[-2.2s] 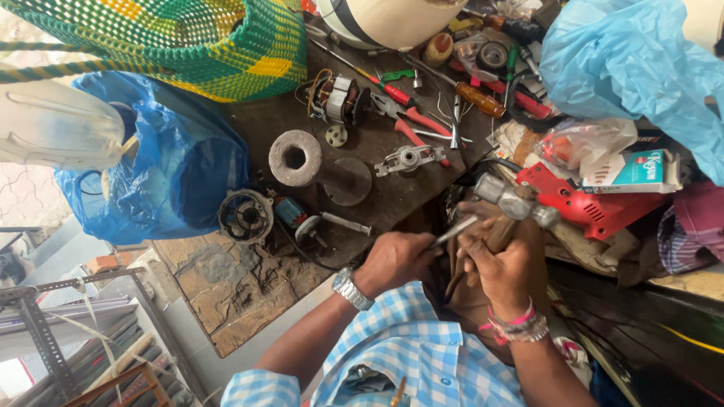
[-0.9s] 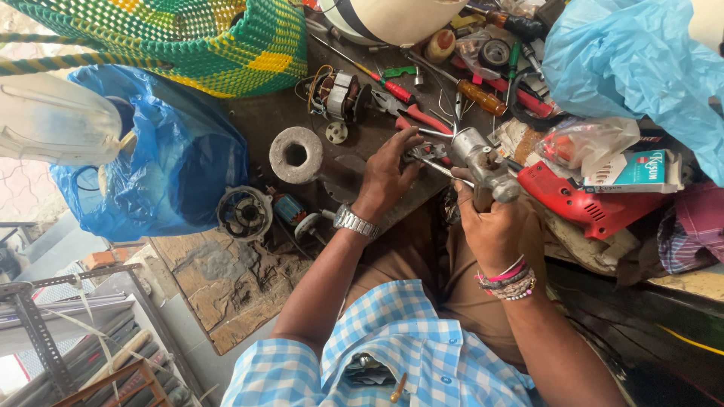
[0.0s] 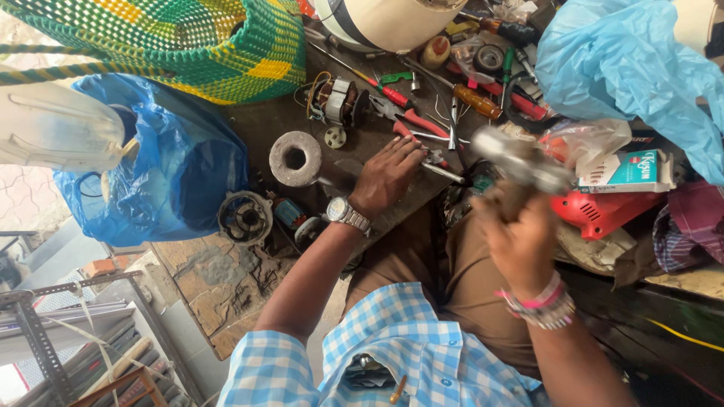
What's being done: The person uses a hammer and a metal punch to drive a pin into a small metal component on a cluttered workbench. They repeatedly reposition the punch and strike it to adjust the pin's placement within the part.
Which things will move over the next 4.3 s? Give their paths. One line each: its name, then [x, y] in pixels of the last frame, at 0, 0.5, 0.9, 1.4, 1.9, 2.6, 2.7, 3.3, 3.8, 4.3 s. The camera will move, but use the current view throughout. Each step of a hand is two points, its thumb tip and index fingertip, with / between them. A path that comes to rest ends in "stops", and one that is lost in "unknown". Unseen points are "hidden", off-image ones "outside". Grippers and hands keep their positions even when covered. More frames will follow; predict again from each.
ball-peen hammer with wooden handle: [518, 181] [489, 188] [531, 224] [484, 155] [492, 164] [498, 168] [499, 163] [460, 152] [450, 155] [486, 132]
steel punch rod: [439, 171] [423, 154] [428, 157] [431, 158] [425, 151] [415, 140] [415, 142] [405, 133] [399, 131] [399, 137]
cast metal motor bracket: [428, 157] [427, 154] [427, 151] [425, 160] [426, 161] [423, 153] [423, 152] [407, 160] stops
left hand: [413, 165]/[421, 148] [413, 154]/[419, 144] [405, 154]/[412, 139] [420, 166]/[425, 148] [418, 158]/[425, 144] [414, 151]/[415, 136] [416, 151]/[417, 138] [412, 155]/[408, 149] [408, 151]/[406, 143] [405, 153]/[410, 139]
right hand: [476, 197]/[496, 192] [484, 212]/[501, 198] [499, 224]/[517, 207] [449, 174]/[473, 151] [462, 185]/[491, 156] [473, 188]/[495, 177] [476, 175]/[484, 174] [434, 162]/[452, 145] [427, 167]/[442, 150] [480, 150]/[498, 128]

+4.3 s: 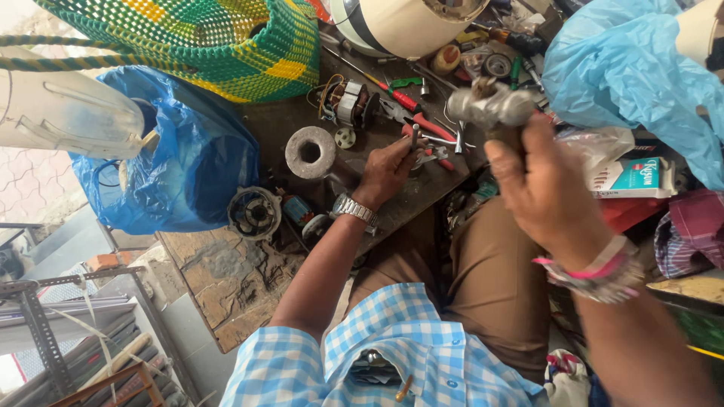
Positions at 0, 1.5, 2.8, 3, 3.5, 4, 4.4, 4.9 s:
ball-peen hammer with wooden handle: [500, 130] [430, 219] [426, 214] [426, 214] [426, 214] [418, 215] [519, 244] [518, 219]
steel punch rod: [413, 139] [433, 185] [451, 164] [452, 166] [445, 170] [440, 169] [435, 164] [435, 159]
left hand: [418, 155]/[423, 142] [428, 193]/[431, 176] [424, 162]/[422, 125] [424, 163]/[424, 132] [425, 172]/[433, 145] [422, 164]/[432, 147] [420, 161]/[429, 146] [420, 158]/[426, 144]
right hand: [494, 147]/[510, 129] [440, 220]/[447, 192] [461, 164]/[457, 161] [457, 166]/[456, 160] [436, 173]/[443, 163] [434, 233]/[434, 214] [497, 261]/[496, 252] [491, 231]/[507, 222]

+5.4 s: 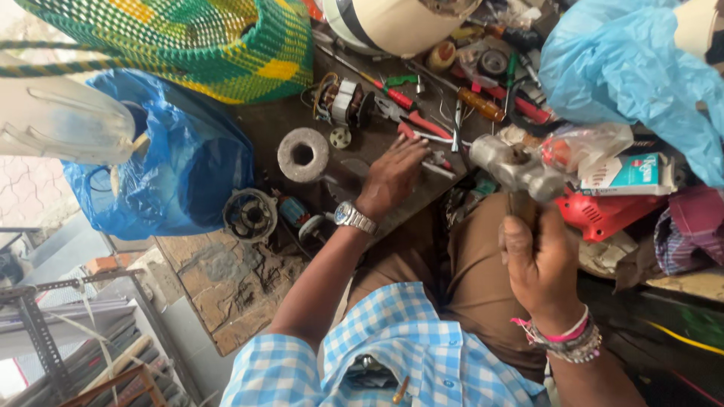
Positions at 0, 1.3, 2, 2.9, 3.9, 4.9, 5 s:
ball-peen hammer with wooden handle: [520, 192] [492, 216] [488, 216] [489, 217] [514, 217] [536, 202] [538, 202]
steel punch rod: [437, 170] [397, 104] [393, 106] [389, 112] [466, 195] [403, 153] [409, 130]
left hand: [418, 165]/[427, 151] [403, 120]/[412, 108] [404, 120]/[409, 107] [400, 129]/[400, 120] [444, 199]/[459, 181] [426, 148]/[426, 131] [418, 142]/[415, 124]
right hand: [507, 220]/[512, 217] [487, 234]/[477, 226] [482, 233]/[473, 226] [474, 234]/[474, 229] [474, 235]/[486, 231] [489, 211]/[510, 207] [490, 211]/[508, 208]

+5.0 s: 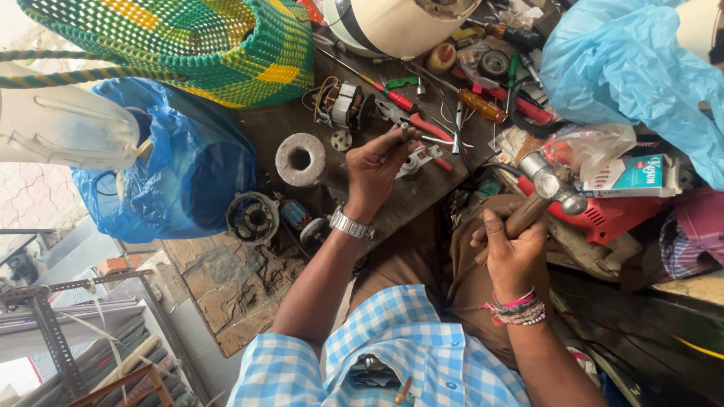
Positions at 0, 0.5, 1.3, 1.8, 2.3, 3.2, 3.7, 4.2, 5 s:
ball-peen hammer with wooden handle: [536, 203] [525, 202] [515, 201] [564, 260] [500, 207] [505, 216] [501, 217] [496, 218] [490, 148]
steel punch rod: [404, 133] [425, 157] [434, 172] [434, 171] [430, 163] [401, 126] [414, 133] [424, 139] [421, 140]
left hand: [413, 145]/[410, 127] [419, 164]/[430, 142] [423, 181]/[438, 155] [417, 177]/[433, 158] [414, 171]/[425, 154] [410, 143]/[410, 128] [419, 149]/[419, 135] [419, 153]/[424, 134] [416, 157]/[421, 140]
right hand: [487, 213]/[506, 210] [482, 213]/[502, 210] [474, 214]/[487, 214] [524, 275]/[518, 266] [487, 244]/[500, 232] [495, 234]/[491, 225] [489, 236]/[489, 241] [486, 236]/[486, 238] [484, 176]/[490, 179]

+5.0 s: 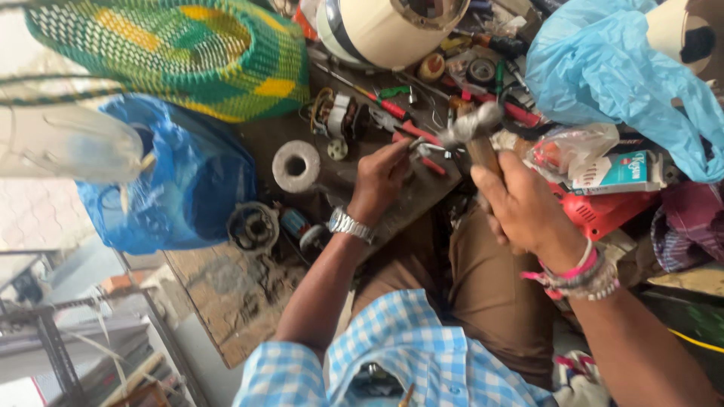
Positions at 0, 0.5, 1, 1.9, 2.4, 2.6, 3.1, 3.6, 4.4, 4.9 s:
ball-peen hammer with wooden handle: [482, 149] [487, 203] [519, 178] [487, 163] [498, 173] [504, 171] [492, 185] [538, 185] [488, 179] [502, 156]
steel punch rod: [416, 144] [424, 153] [427, 157] [420, 144] [424, 157] [433, 166] [426, 161] [427, 156] stops
left hand: [412, 160]/[416, 143] [419, 163]/[422, 147] [416, 169]/[423, 152] [411, 165]/[412, 150] [415, 170]/[420, 151] [419, 176]/[425, 156] [414, 168]/[418, 152] [413, 169]/[418, 152] [414, 173]/[420, 156] [413, 170]/[414, 155]
right hand: [477, 176]/[483, 179] [480, 220]/[482, 229] [513, 210]/[511, 198] [476, 191]/[480, 190] [493, 202]/[492, 196] [495, 198]/[498, 194] [489, 203]/[492, 209] [520, 219]/[520, 201] [479, 202]/[491, 206] [488, 189]/[489, 186]

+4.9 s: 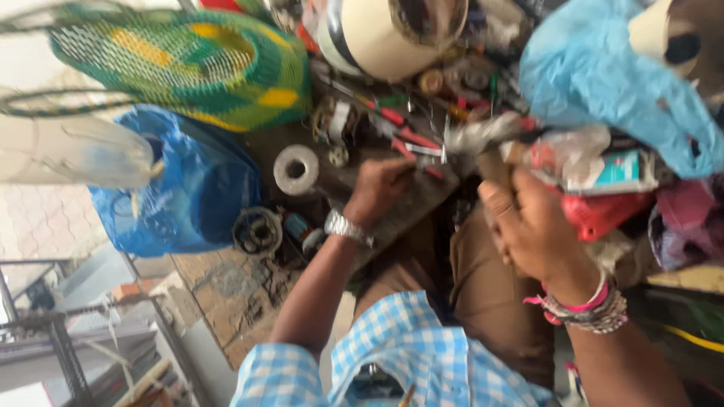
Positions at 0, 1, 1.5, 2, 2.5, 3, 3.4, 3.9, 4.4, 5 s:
ball-peen hammer with wooden handle: [492, 161] [413, 231] stops
steel punch rod: [423, 162] [418, 153] [437, 145] [465, 147] [468, 144] [466, 145] [465, 146] [467, 148] [427, 175] [414, 182]
cast metal motor bracket: hidden [411, 171] [406, 170] [400, 175] [394, 168] [398, 164] [397, 167] [399, 177] stops
left hand: [414, 178]/[415, 163] [412, 181]/[412, 157] [408, 185]/[398, 163] [398, 199]/[376, 166] [387, 182]/[377, 162] [374, 177]/[393, 179] [380, 179]/[392, 176] [386, 196]/[377, 173] [403, 181]/[383, 148] [401, 181]/[389, 153]
right hand: [482, 193]/[484, 190] [415, 184]/[424, 156] [432, 142]/[431, 144] [469, 140]/[466, 141] [472, 138]/[468, 140] [470, 138]/[465, 140] [470, 139]/[464, 141] [470, 142]/[465, 143] [429, 173]/[432, 171] [406, 184]/[412, 176]

